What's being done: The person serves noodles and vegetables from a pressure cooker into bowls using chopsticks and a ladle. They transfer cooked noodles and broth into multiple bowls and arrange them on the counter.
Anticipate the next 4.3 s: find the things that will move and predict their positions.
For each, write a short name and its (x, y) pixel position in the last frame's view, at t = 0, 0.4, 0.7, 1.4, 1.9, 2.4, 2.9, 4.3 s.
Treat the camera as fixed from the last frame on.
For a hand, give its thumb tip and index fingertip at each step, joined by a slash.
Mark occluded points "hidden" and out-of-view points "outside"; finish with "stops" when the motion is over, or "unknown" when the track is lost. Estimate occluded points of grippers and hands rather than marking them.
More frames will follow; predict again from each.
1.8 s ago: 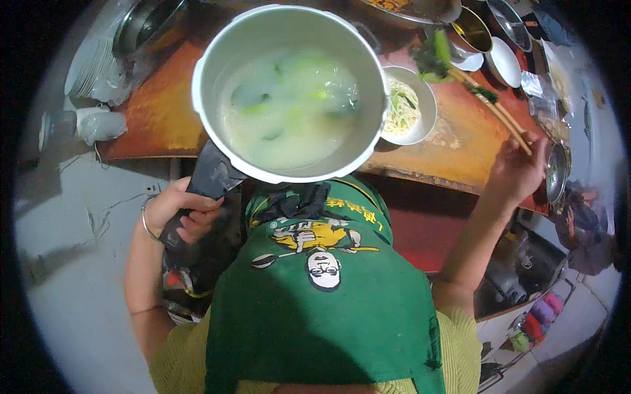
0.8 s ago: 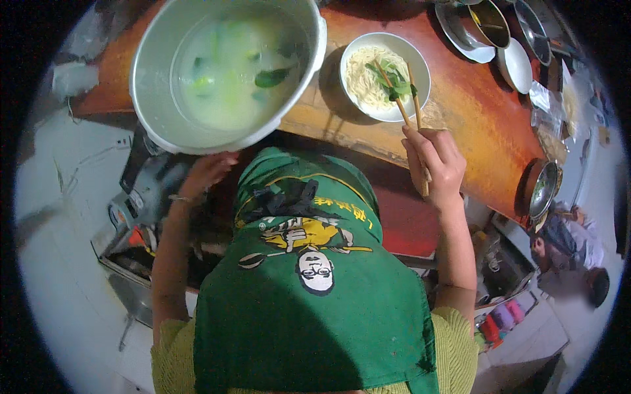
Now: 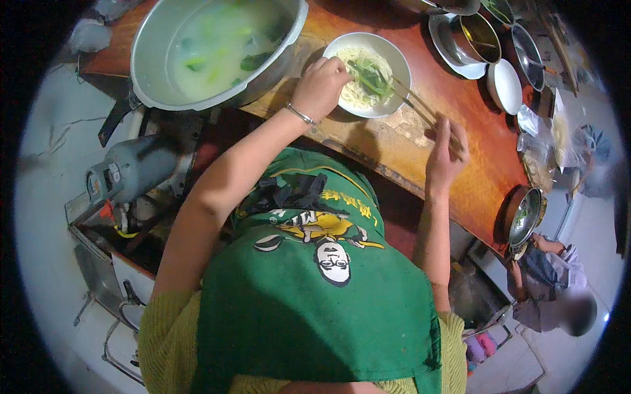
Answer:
pressure cooker with black handle: (217, 45) (217, 45) (217, 45) (218, 39) (183, 24) (190, 28) (197, 33) (105, 52)
pair of long wooden chopsticks: (422, 111) (426, 119) (406, 98) (365, 59) (298, 29) (284, 55) (347, 38) (432, 43)
bunch of leafy greens: (371, 79) (364, 87) (347, 68) (310, 48) hidden hidden hidden hidden
bunch of cooked noodles: hidden hidden hidden hidden hidden (265, 91) (296, 56) (383, 26)
left hand: (342, 81)/(350, 78) (328, 89)/(331, 87) (296, 120)/(297, 114) (115, 106)/(134, 128) (117, 108)/(108, 113) unknown
right hand: (445, 123)/(437, 119) (455, 120)/(442, 121) (449, 114)/(434, 111) (460, 75)/(447, 70) (304, 12)/(306, 22) (335, 21)/(318, 35) (418, 30)/(392, 34) (478, 65)/(459, 66)

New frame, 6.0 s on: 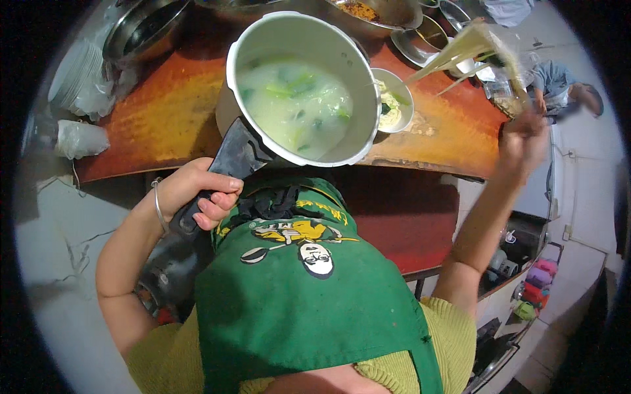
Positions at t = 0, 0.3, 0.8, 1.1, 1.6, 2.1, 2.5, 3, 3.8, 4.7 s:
pressure cooker with black handle: (301, 91) (312, 91) (316, 92) (305, 93) (273, 104) (268, 110) (264, 107) (265, 95) (280, 99) (300, 112)
pair of long wooden chopsticks: (515, 87) (437, 123) (419, 123) (410, 116) (390, 102) (418, 107) (422, 95) (238, 106) (352, 85) (327, 114)
bunch of cooked noodles: (471, 47) (386, 106) (379, 100) (379, 100) (379, 100) (379, 100) (379, 100) hidden hidden hidden
left hand: (241, 184)/(220, 190) (239, 185)/(226, 191) (237, 188)/(229, 193) (217, 183)/(214, 188) (194, 198)/(200, 200) (195, 202)/(204, 207) (189, 194)/(214, 209) (212, 201)/(220, 204) (233, 207)/(226, 212) (249, 221)/(235, 223)
right hand: (545, 122)/(540, 117) (460, 126)/(447, 125) (447, 130)/(434, 128) (407, 113)/(408, 111) (400, 97)/(398, 96) (435, 102)/(427, 103) (464, 103)/(447, 99) (240, 102)/(241, 101) (367, 62)/(361, 69) (345, 85)/(335, 101)

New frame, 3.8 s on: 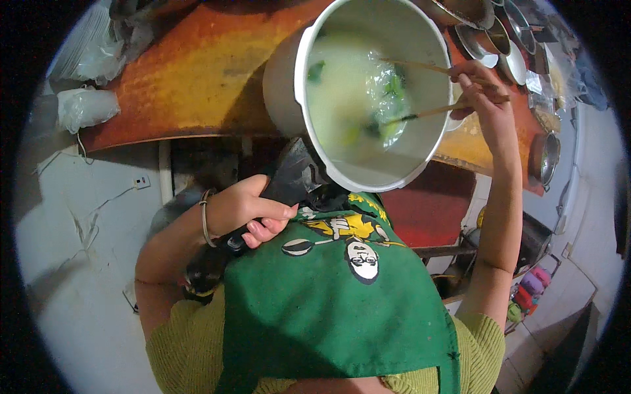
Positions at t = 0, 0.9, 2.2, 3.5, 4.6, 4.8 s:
pressure cooker with black handle: (365, 91) (396, 113) (438, 110) (405, 134) (441, 88) (435, 80)
pair of long wooden chopsticks: (439, 91) (394, 105) (439, 133) (394, 105) (463, 87) (464, 87)
thick bunch of cooked noodles: hidden (345, 124) (382, 112) (342, 125) (390, 60) (391, 62)
left hand: (296, 213)/(285, 215) (311, 227)/(294, 227) (309, 219)/(297, 217) (308, 224)/(285, 217) (269, 191)/(269, 191) (261, 193)/(262, 192)
right hand: (463, 73)/(451, 75) (421, 79)/(406, 93) (487, 140)/(465, 142) (421, 82)/(406, 93) (519, 97)/(507, 104) (517, 96)/(505, 103)

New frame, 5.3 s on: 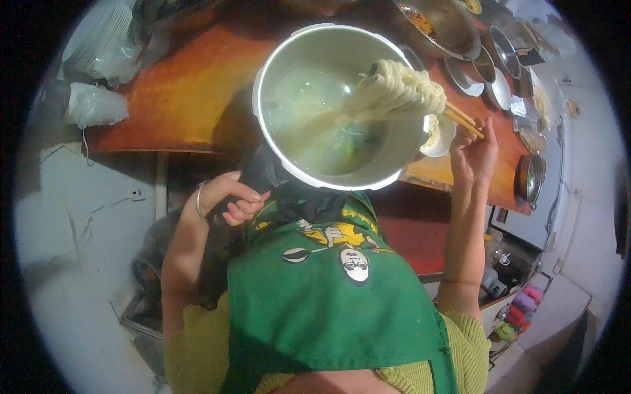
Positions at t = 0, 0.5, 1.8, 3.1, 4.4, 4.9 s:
pressure cooker with black handle: (340, 107) (340, 105) (320, 114) (327, 114) stops
pair of long wooden chopsticks: (454, 113) (478, 113) (458, 136) (531, 146) hidden (457, 185)
small bowl with white interior: (437, 134) (437, 134) (437, 134) (437, 134) (437, 134) (464, 137)
white bowl with blue rim: (499, 90) (499, 90) (499, 90) (499, 90) (522, 134) (510, 161)
bunch of cooked noodles: hidden hidden (425, 116) (425, 116) (425, 116) (458, 128)
thick bunch of cooked noodles: (394, 92) (419, 86) hidden hidden hidden hidden
left hand: (259, 196)/(256, 199) (256, 192)/(263, 195) (280, 196)/(277, 192) (480, 129)/(478, 132) (505, 162)/(496, 139) (486, 192)/(474, 170)
right hand: (492, 118)/(484, 126) (510, 120)/(504, 125) (512, 137)/(490, 141) (552, 168)/(549, 164) (450, 136)/(449, 140) (433, 132)/(433, 134)

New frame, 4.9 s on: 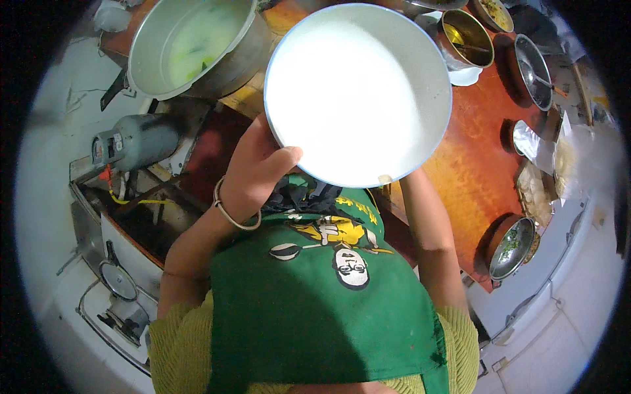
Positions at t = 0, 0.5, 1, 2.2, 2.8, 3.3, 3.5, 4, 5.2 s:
pressure cooker with black handle: (197, 44) (197, 44) (197, 44) (204, 45) (208, 48) (216, 42) (219, 39) (222, 36) (219, 43)
pair of long wooden chopsticks: (388, 192) (407, 215) (411, 236) (264, 57) (262, 58) (279, 56) (325, 60) (462, 134) (357, 87)
small bowl with white interior: (394, 106) (440, 141) (457, 158) stops
white bowl with blue rim: (358, 96) (330, 101) (343, 71) (356, 79) stops
bunch of cooked noodles: (394, 101) (440, 138) (457, 153) stops
thick bunch of cooked noodles: hidden hidden hidden hidden (232, 61) (234, 56) (276, 46) (408, 71) (339, 68)
left hand: (298, 151)/(302, 112) (292, 120)/(300, 112) (323, 94)/(320, 96) (121, 105)/(114, 105) (124, 117)/(111, 116) (126, 109)/(114, 106) (125, 104)/(122, 105) (124, 97)/(126, 103) (129, 112)/(117, 110)
right hand: (378, 110)/(382, 117) (439, 174)/(435, 174) (456, 201)/(445, 196) (275, 39)/(276, 47) (287, 39)/(274, 49) (333, 48)/(313, 53) (378, 64)/(359, 66) (491, 182)/(474, 174) (402, 101)/(384, 98)

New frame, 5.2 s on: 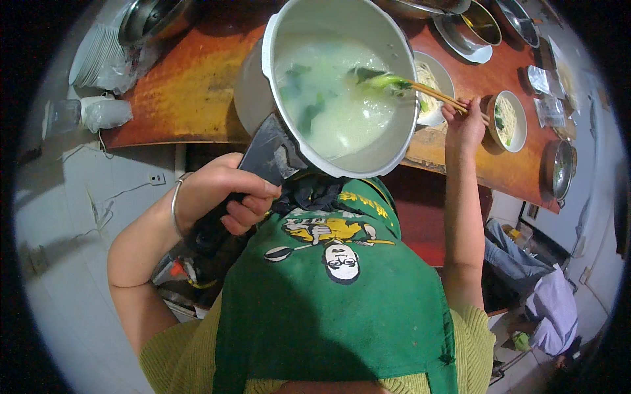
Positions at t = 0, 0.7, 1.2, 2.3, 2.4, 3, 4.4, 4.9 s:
pressure cooker with black handle: (333, 87) (345, 85) (352, 84) (334, 86) (334, 87) (343, 85) (334, 80) (301, 84)
pair of long wooden chopsticks: (439, 97) (463, 120) (500, 101) (435, 117) (444, 120) (393, 120) (515, 122) (478, 110)
left hand: (279, 191)/(255, 194) (267, 187)/(266, 189) (269, 187)/(276, 190) (270, 186)/(262, 189) (271, 185)/(265, 189) (273, 185)/(268, 186) (229, 177)/(239, 183) (209, 176)/(221, 180)
right hand: (478, 99)/(463, 100) (500, 141)/(488, 137) (534, 160)/(523, 148) (446, 138)/(443, 137) (454, 140)/(452, 140) (413, 119)/(411, 118) (543, 180)/(534, 164) (502, 118)/(491, 112)

